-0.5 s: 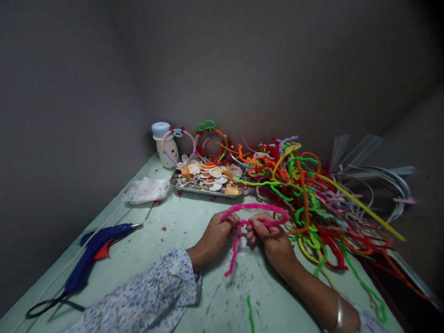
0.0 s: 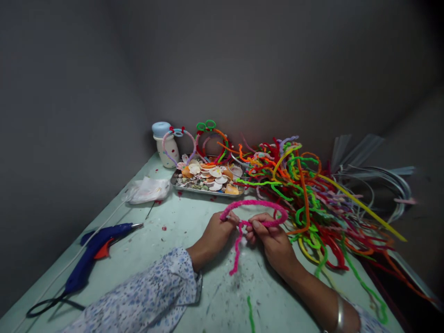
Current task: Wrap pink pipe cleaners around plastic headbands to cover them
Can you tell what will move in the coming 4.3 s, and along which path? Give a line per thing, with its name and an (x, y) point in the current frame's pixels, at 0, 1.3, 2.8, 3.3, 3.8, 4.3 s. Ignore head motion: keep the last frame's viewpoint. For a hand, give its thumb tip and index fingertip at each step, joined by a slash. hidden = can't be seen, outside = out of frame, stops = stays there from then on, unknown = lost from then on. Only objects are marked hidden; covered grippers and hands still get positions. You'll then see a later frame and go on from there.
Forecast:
pink-wrapped plastic headband: (255, 203) (256, 207) (253, 199) (256, 213) (255, 204) (260, 198)
pink pipe cleaner: (237, 245) (241, 248) (242, 246) (242, 250) (244, 246) (248, 249)
left hand: (237, 221)/(234, 227) (240, 222)/(237, 228) (238, 223)/(240, 227) (243, 220)/(243, 231) (241, 222)/(239, 230) (242, 229)/(244, 222)
right hand: (253, 220)/(251, 224) (253, 219)/(251, 223) (248, 219)/(245, 230) (248, 219)/(245, 233) (247, 220)/(245, 230) (251, 218)/(249, 235)

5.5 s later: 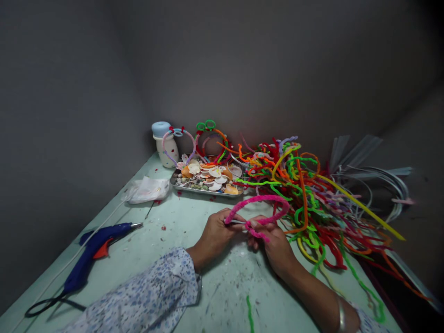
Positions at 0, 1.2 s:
pink-wrapped plastic headband: (259, 198) (256, 211)
pink pipe cleaner: (255, 233) (243, 202)

